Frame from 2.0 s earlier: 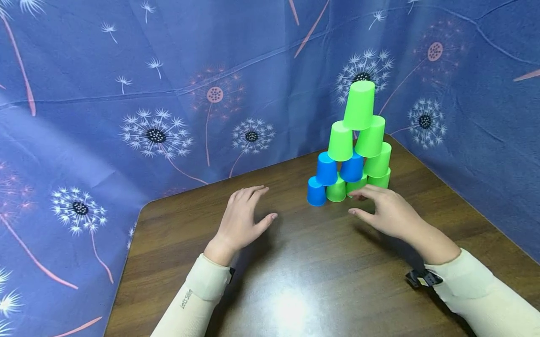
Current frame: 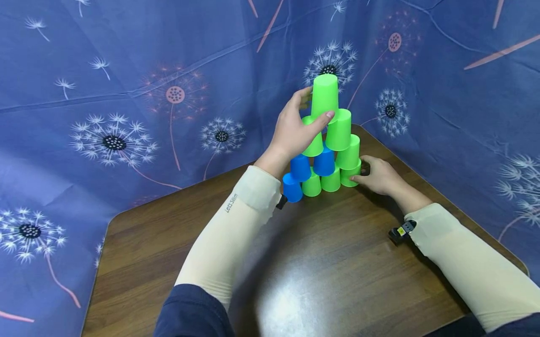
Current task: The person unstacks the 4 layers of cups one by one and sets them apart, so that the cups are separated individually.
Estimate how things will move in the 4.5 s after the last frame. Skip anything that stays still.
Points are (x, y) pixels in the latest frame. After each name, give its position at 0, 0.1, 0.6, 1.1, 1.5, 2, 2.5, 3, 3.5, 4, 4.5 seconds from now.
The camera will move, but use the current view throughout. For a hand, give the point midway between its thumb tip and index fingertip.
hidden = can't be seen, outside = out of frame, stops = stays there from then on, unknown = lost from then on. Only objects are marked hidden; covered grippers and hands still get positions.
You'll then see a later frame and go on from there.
green plastic cup: (325, 97) (325, 97) (323, 92) (272, 101) (209, 147) (167, 195) (139, 213) (134, 220) stops
left hand: (326, 98) (328, 97) (327, 93) (278, 103) (215, 148) (172, 195) (145, 212) (140, 220) (140, 221) (138, 191) (196, 166)

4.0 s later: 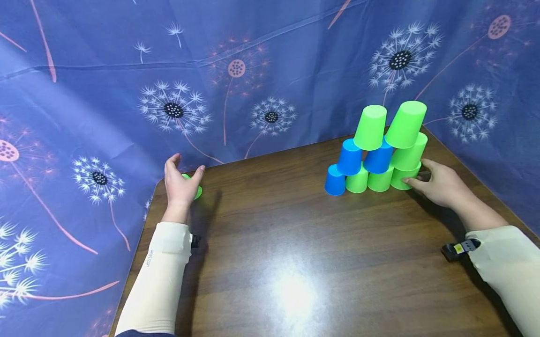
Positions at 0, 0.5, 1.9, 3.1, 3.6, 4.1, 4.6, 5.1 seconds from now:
green plastic cup: (370, 127) (370, 127) (370, 127) (339, 121) (277, 143) (230, 169) (205, 184) (184, 197)
left hand: (193, 160) (251, 144) (370, 126) (343, 122) (281, 145) (234, 170) (207, 186) (186, 199)

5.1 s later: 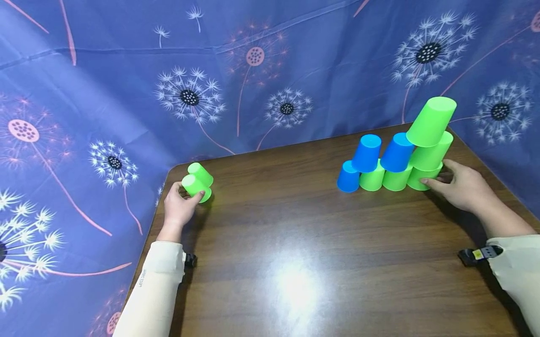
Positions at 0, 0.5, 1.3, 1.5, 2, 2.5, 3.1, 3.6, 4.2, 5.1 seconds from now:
green plastic cup: (197, 187) (187, 193) (187, 195) stops
green plastic cup: (431, 122) (431, 122) (431, 122) (431, 122) (431, 122) (431, 122) (431, 122) (431, 122) (430, 122) (416, 120)
left hand: (198, 189) (186, 194) (186, 193) (183, 182) (226, 159) (301, 148) (373, 131) (417, 123) (448, 116) (434, 111)

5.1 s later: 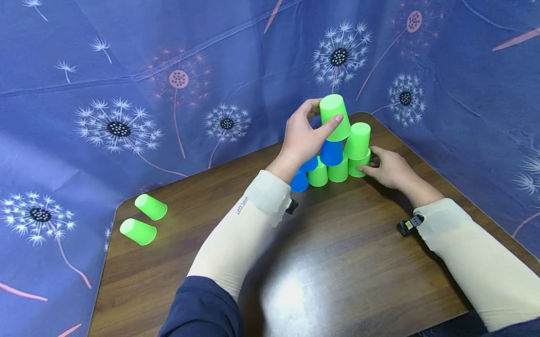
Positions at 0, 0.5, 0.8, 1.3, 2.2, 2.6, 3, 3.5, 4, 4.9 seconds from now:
green plastic cup: (335, 117) (286, 129) (250, 142) (210, 164) (177, 190) (173, 194) (171, 196) stops
left hand: (340, 106) (288, 120) (251, 134) (210, 158) (176, 185) (171, 189) (169, 191) (168, 191) (168, 176) (247, 143)

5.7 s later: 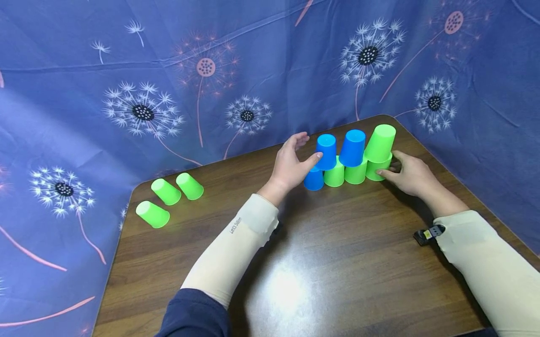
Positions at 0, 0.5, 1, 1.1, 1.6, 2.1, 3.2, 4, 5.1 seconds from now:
blue plastic cup: (326, 152) (326, 151) (326, 151) (326, 151) (318, 149) (276, 154) (200, 192) (181, 202) (180, 204)
left hand: (319, 142) (331, 143) (332, 145) (333, 144) (323, 142) (280, 148) (200, 189) (179, 198) (176, 197)

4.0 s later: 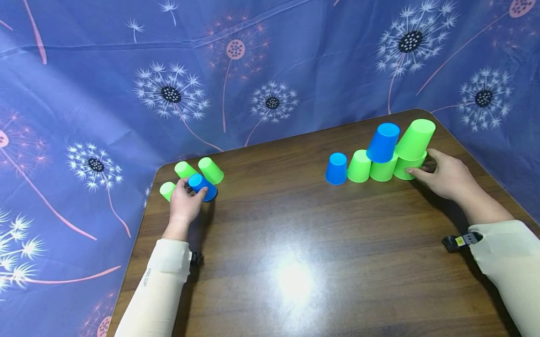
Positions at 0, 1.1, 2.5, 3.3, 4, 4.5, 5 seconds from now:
blue plastic cup: (383, 142) (383, 142) (383, 142) (383, 142) (384, 143) (376, 139) (334, 137)
left hand: (201, 184) (199, 182) (325, 143) (381, 141) (393, 138) (383, 135) (338, 134)

